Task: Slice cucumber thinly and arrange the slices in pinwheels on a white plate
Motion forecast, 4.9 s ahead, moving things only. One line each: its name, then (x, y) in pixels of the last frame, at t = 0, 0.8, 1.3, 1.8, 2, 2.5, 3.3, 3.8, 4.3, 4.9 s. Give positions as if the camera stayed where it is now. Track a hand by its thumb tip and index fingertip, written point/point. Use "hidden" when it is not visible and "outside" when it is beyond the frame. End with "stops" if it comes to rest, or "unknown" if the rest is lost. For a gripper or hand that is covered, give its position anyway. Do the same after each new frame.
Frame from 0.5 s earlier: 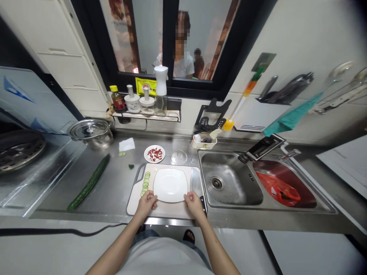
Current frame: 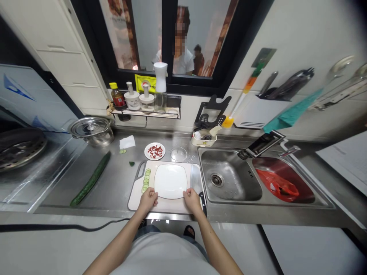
thin cucumber slice: (144, 189) (144, 189) (144, 189) (145, 190) (146, 189) (165, 192) (168, 180) (170, 176) (171, 173) (170, 173)
left hand: (160, 191)/(155, 193) (151, 195)/(150, 197) (141, 191)/(139, 190) (143, 190)/(142, 192) (145, 189)/(145, 191) (164, 191)/(163, 194) (166, 177)/(165, 180) (168, 173)/(167, 173) (171, 170)/(167, 167) (171, 171)/(168, 167)
right hand: (185, 192)/(186, 194) (186, 191)/(186, 192) (187, 191)/(186, 193) (188, 195)/(187, 197) (187, 194)/(186, 197) (170, 198)/(165, 193) (171, 179)/(169, 181) (172, 177)/(170, 178) (173, 174)/(171, 175) (173, 174)/(171, 176)

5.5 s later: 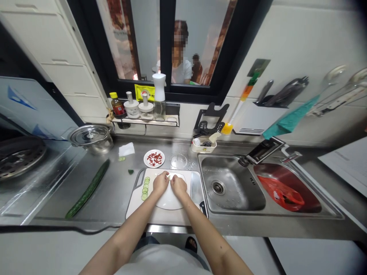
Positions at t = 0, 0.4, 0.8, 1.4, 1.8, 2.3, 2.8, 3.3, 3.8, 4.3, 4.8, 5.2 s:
thin cucumber slice: (144, 197) (144, 197) (144, 197) (144, 197) (144, 197) (144, 197) (144, 197) (145, 197) (142, 194) (162, 189) (164, 190) (164, 191)
left hand: (166, 179)/(169, 174) (168, 178)/(169, 177) (168, 177)/(169, 175) (166, 178)/(168, 177) (154, 188)/(155, 186) unknown
right hand: (173, 179)/(173, 180) (172, 182)/(171, 183) (172, 181)/(171, 181) (174, 180)/(173, 179) (178, 186)/(174, 186) (179, 187)/(176, 190) (179, 190)/(176, 192) (176, 192)/(173, 195) (178, 190)/(175, 192) (166, 187)/(164, 185) (166, 189)/(163, 189) (167, 187)/(164, 190)

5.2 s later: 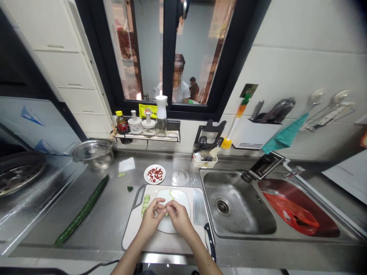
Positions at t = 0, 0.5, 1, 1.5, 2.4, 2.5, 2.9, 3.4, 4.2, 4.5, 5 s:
thin cucumber slice: (166, 210) (169, 194) (169, 195) stops
left hand: (167, 207)/(165, 201) (163, 193)/(166, 198) (168, 195)/(167, 191) (172, 202)/(169, 195) (169, 198)/(169, 194) (168, 197)/(169, 194) (168, 195)/(169, 194) (167, 195)/(167, 194) (167, 201)/(171, 196) stops
right hand: (168, 205)/(165, 208) (171, 190)/(170, 192) (172, 195)/(170, 197) (174, 200)/(173, 203) (175, 195)/(173, 197) (175, 195)/(173, 196) (175, 193)/(173, 194) (175, 193)/(174, 193) (176, 193)/(175, 193) (174, 190)/(174, 192) (172, 190)/(175, 190)

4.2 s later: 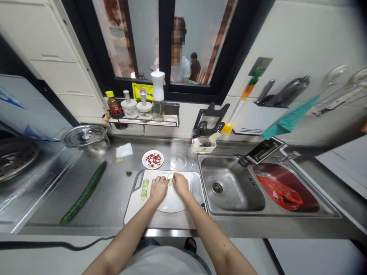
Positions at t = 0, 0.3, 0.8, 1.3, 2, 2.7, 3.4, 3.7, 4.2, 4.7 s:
thin cucumber slice: (143, 197) (143, 197) (143, 197) (143, 197) (143, 197) (143, 197) (144, 197) (144, 197) (143, 196) (151, 195)
left hand: (166, 185)/(170, 181) (166, 186)/(170, 181) (167, 185)/(170, 181) (167, 185)/(170, 182) (165, 185)/(169, 180) (139, 200)/(141, 195) (142, 199)/(141, 198) (142, 199)/(141, 198) (142, 197)/(141, 198) (152, 192)/(151, 190)
right hand: (175, 178)/(173, 178) (173, 175)/(173, 177) (171, 175)/(173, 175) (174, 178)/(175, 178) (173, 180)/(173, 182) (178, 199)/(176, 205) (177, 200)/(176, 205) (176, 199)/(176, 204) (178, 201)/(177, 206) (175, 198)/(174, 201)

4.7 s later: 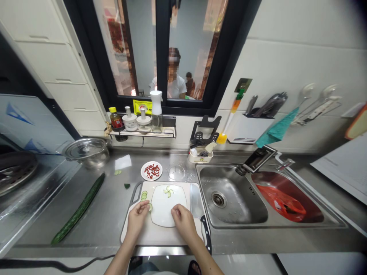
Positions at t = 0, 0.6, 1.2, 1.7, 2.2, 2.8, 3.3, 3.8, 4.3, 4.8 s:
thin cucumber slice: (150, 207) (166, 210) (170, 209) (171, 206) (170, 204) (172, 202) (174, 198) (176, 199) (177, 201) (178, 203)
left hand: (150, 204)/(149, 202) (166, 207)/(166, 206) (169, 205)/(169, 208) (171, 203)/(171, 207) (171, 200)/(170, 207) (172, 199)/(170, 194) (175, 197)/(171, 191) (176, 197)/(174, 192) (175, 202)/(177, 197) (174, 200)/(176, 197)
right hand: (174, 210)/(173, 213) (167, 208)/(167, 211) (170, 203)/(172, 207) (172, 202)/(172, 205) (171, 203)/(171, 206) (174, 200)/(173, 202) (176, 199)/(176, 200) (179, 200)/(178, 201) (180, 202)/(179, 203) (181, 204)/(180, 206)

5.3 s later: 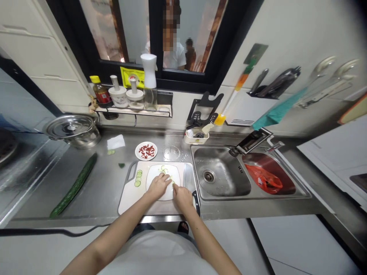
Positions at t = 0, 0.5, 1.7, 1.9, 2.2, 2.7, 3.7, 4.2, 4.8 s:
left hand: (167, 184)/(172, 182) (167, 182)/(172, 180) (166, 181)/(172, 179) (166, 182)/(172, 180) (167, 181)/(172, 180) (167, 180)/(172, 179) (134, 185)/(132, 180) (136, 183)/(135, 182) (142, 179)/(139, 179)

